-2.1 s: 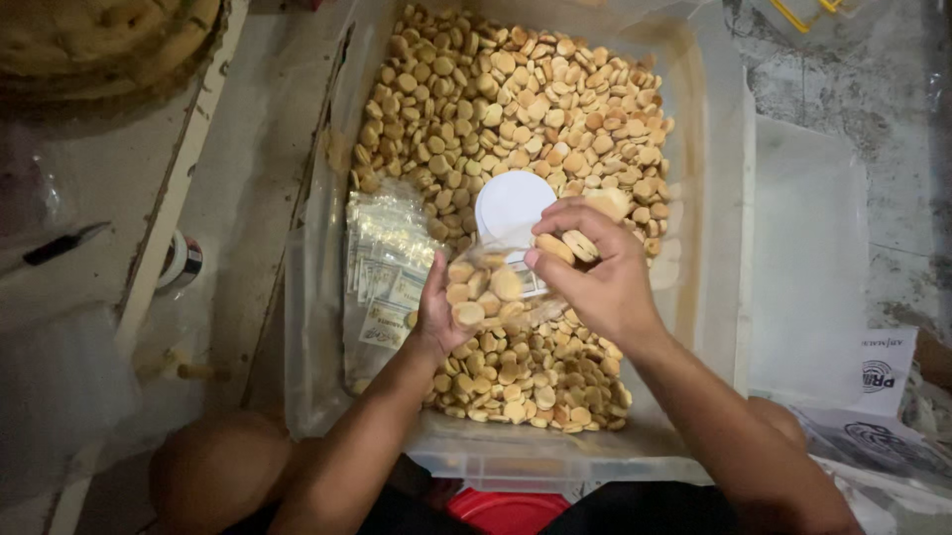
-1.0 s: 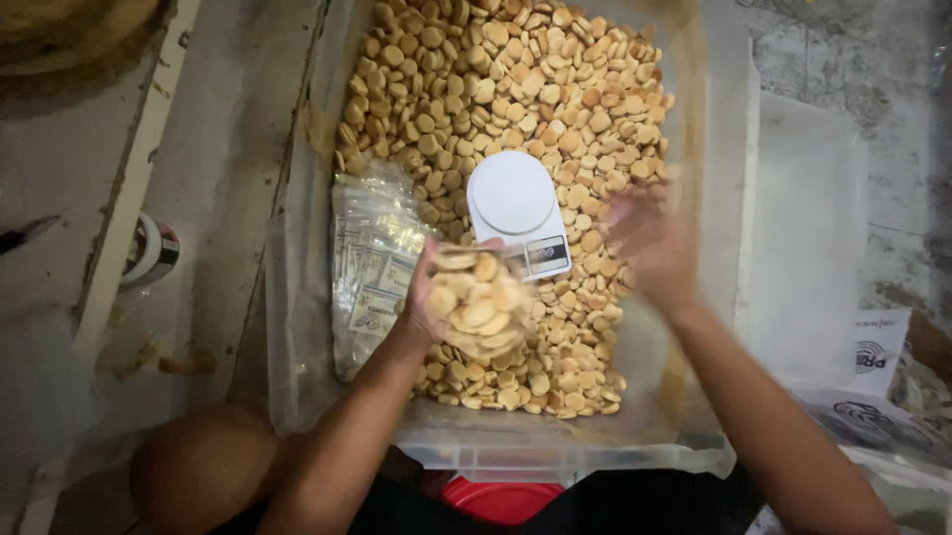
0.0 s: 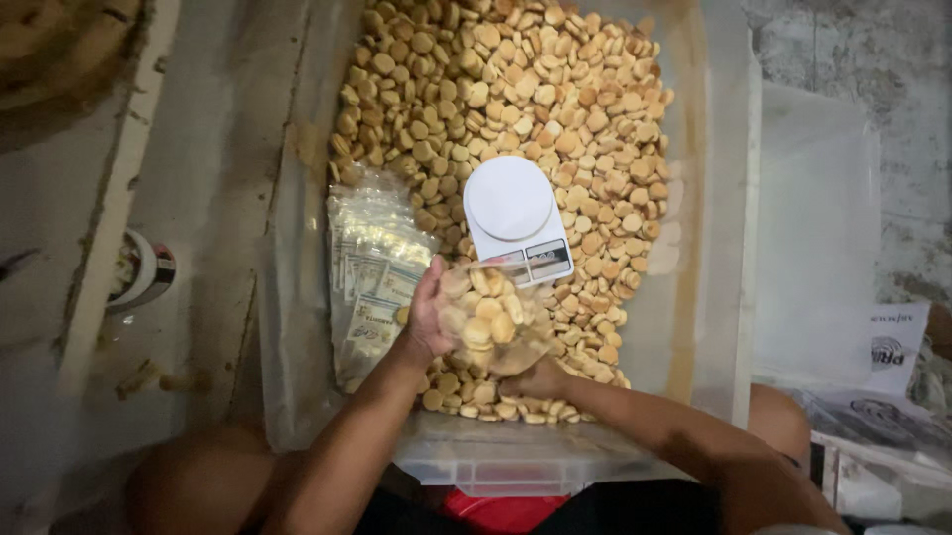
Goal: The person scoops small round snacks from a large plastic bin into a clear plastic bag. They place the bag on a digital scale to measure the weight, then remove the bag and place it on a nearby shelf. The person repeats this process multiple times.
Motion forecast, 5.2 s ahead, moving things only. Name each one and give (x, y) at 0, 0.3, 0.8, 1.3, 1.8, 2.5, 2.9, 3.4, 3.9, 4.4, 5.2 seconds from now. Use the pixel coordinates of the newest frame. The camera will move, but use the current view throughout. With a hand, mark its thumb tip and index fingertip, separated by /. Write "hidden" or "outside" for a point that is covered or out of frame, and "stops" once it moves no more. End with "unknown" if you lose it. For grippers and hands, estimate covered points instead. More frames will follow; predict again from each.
clear plastic snack bag: (489, 311) (490, 297) (492, 288) (484, 280) (489, 293) (497, 306) (498, 290) (477, 295) (473, 287) (484, 296) (500, 313)
left hand: (436, 255)/(502, 267) (438, 250)/(499, 255) (435, 251)/(496, 249) (422, 247)/(483, 244) (432, 255)/(489, 257) (441, 256)/(499, 262) (441, 255)/(502, 252) (416, 246)/(484, 249) (412, 250)/(473, 240) (429, 252)/(487, 253) (440, 255)/(505, 265)
right hand: (498, 385)/(491, 358) (543, 379)/(535, 344) (516, 286)/(539, 240) (557, 338)/(565, 325) (518, 406)/(533, 353) (553, 411)/(534, 379) (588, 317)/(626, 264) (611, 242)/(592, 245) (515, 342)/(525, 332) (824, 284)/(837, 283) (506, 384)/(493, 356)

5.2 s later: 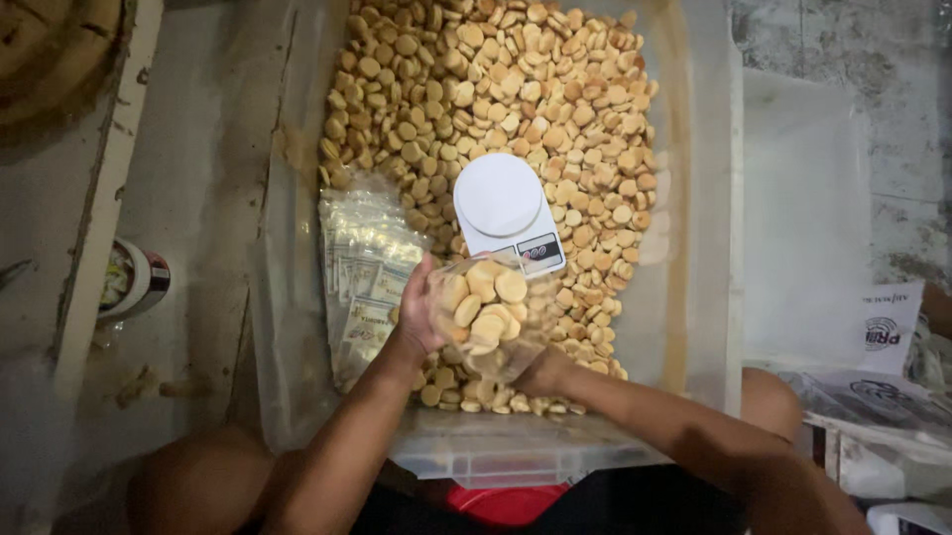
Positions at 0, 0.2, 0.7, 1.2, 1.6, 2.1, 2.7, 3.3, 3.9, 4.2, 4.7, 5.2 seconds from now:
clear plastic snack bag: (485, 306) (482, 289) (477, 293) (483, 267) (522, 323) (533, 169) (516, 171) (516, 171) (516, 171) (504, 169) (503, 175) (517, 176)
left hand: (425, 254)/(488, 261) (427, 248)/(480, 250) (423, 243)/(491, 242) (409, 236)/(503, 225) (445, 244)/(533, 265) (439, 255)/(456, 269) (435, 236)/(438, 237) (417, 216)/(408, 206) (427, 230)/(417, 212) (427, 229)/(418, 212) (428, 231)/(420, 215) (417, 225)/(410, 210)
right hand: (499, 377)/(485, 351) (536, 360)/(526, 344) (553, 302)/(542, 277) (509, 305)/(516, 295) (567, 327)/(577, 322) (570, 207)/(578, 205) (549, 227)/(557, 187) (525, 368)/(527, 340) (548, 171)/(545, 164) (530, 188)/(519, 174) (526, 184)/(509, 174) (575, 161)/(585, 184)

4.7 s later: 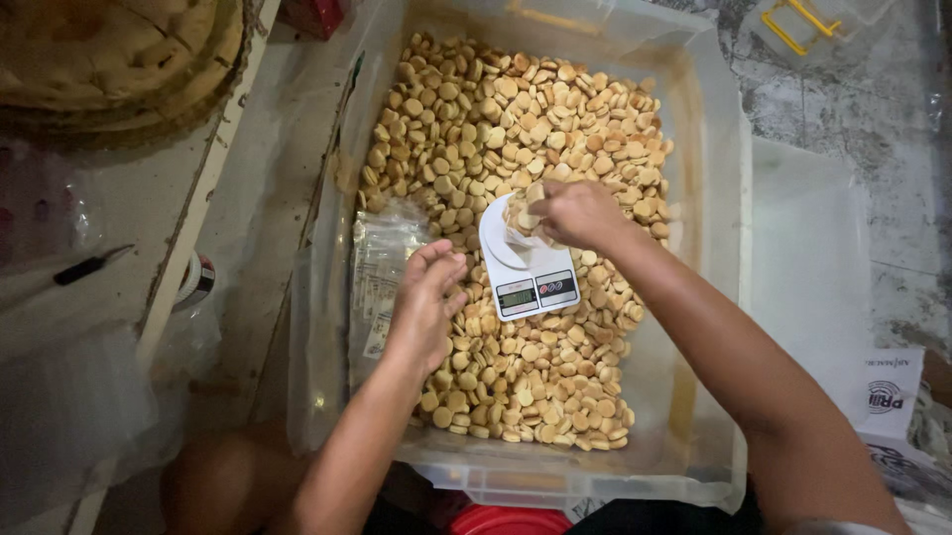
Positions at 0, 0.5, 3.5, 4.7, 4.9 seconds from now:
clear plastic snack bag: hidden hidden hidden (406, 288) (491, 370)
left hand: (459, 257)/(451, 243) (450, 250)/(443, 237) outside (407, 326)/(362, 282) (473, 346)/(445, 313)
right hand: (548, 223)/(533, 213) (596, 205)/(603, 227) (507, 418)/(516, 409) (539, 417)/(550, 377) (527, 389)/(528, 370)

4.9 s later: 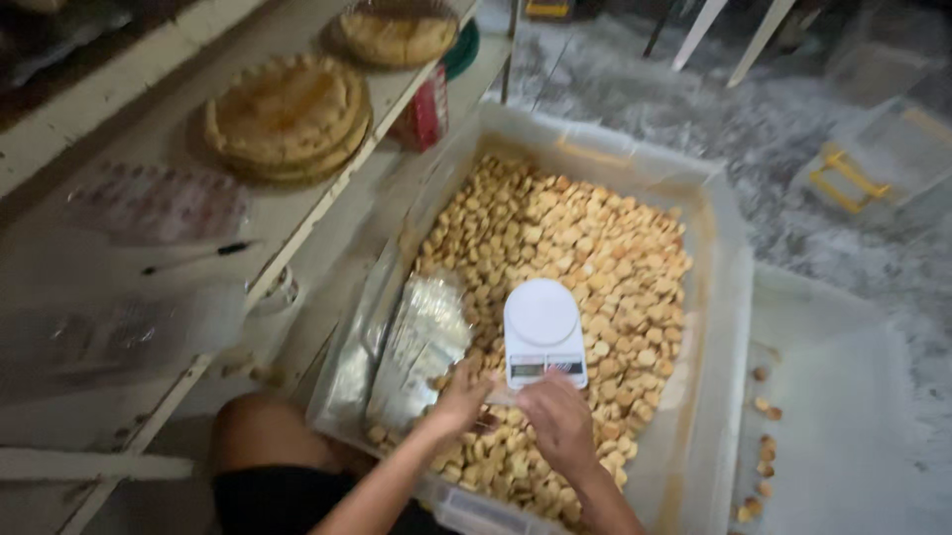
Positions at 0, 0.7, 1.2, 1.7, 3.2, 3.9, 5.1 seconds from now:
clear plastic snack bag: (498, 389) (539, 402) (532, 404) (531, 374) (503, 372) (514, 390) (505, 379)
left hand: (488, 374)/(470, 347) (524, 361)/(532, 389) (528, 361)/(535, 382) (534, 371)/(535, 355) (502, 351)/(505, 371) (516, 381)/(517, 388) (512, 414)/(531, 370)
right hand: (522, 397)/(525, 384) (547, 369)/(535, 382) (549, 375)/(541, 386) (534, 380)/(537, 353) (517, 400)/(510, 372) (526, 384)/(513, 383) (513, 380)/(505, 361)

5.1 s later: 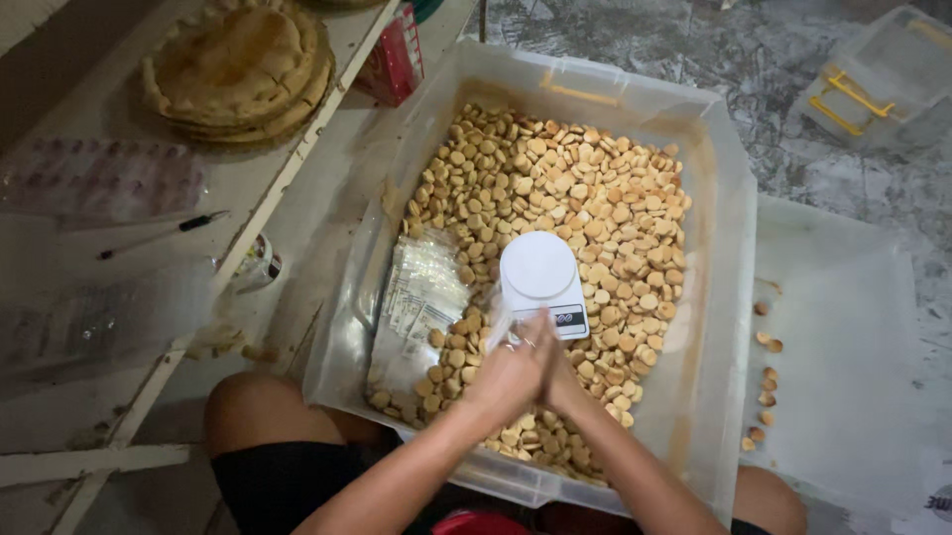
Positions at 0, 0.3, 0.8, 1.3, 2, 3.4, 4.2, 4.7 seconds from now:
clear plastic snack bag: (513, 339) (523, 379) (573, 429) (574, 394) (448, 253) (511, 297) (524, 310) (528, 314)
left hand: (522, 374)/(539, 329) (595, 437)/(610, 394) (547, 439)/(569, 362) (557, 402)/(562, 343) (382, 245)/(427, 241) (456, 269)/(510, 266) (488, 277)/(538, 285) (494, 285)/(542, 299)
right hand: (523, 339)/(514, 320) (539, 401)/(531, 377) (535, 430)/(517, 402) (520, 427)/(501, 397) (600, 308)/(609, 309) (501, 395)/(510, 378) (572, 372)/(565, 355) (546, 323)/(550, 284)

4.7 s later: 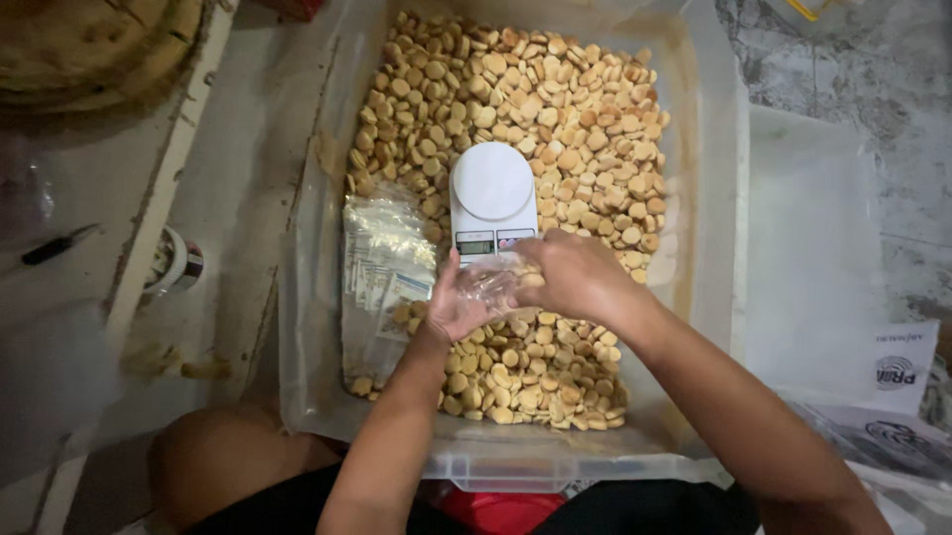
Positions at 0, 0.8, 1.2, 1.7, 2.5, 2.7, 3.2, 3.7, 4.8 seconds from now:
clear plastic snack bag: (492, 285) (488, 281) (498, 291) (498, 295) (487, 287) (490, 294) (497, 309) (505, 312) (501, 284)
left hand: (447, 249)/(503, 258) (431, 247)/(489, 247) (442, 250)/(504, 251) (446, 250)/(504, 254) (430, 253)/(481, 248) (435, 257)/(484, 254) (446, 261)/(497, 262) (455, 259)/(511, 270) (453, 248)/(508, 250)
right hand: (520, 305)/(520, 253) (506, 376)/(533, 341) (513, 383)/(523, 349) (517, 382)/(509, 367) (564, 313)/(589, 297) (525, 375)/(567, 348) (532, 399)/(541, 362) (534, 393)/(530, 358) (534, 288)/(535, 243)

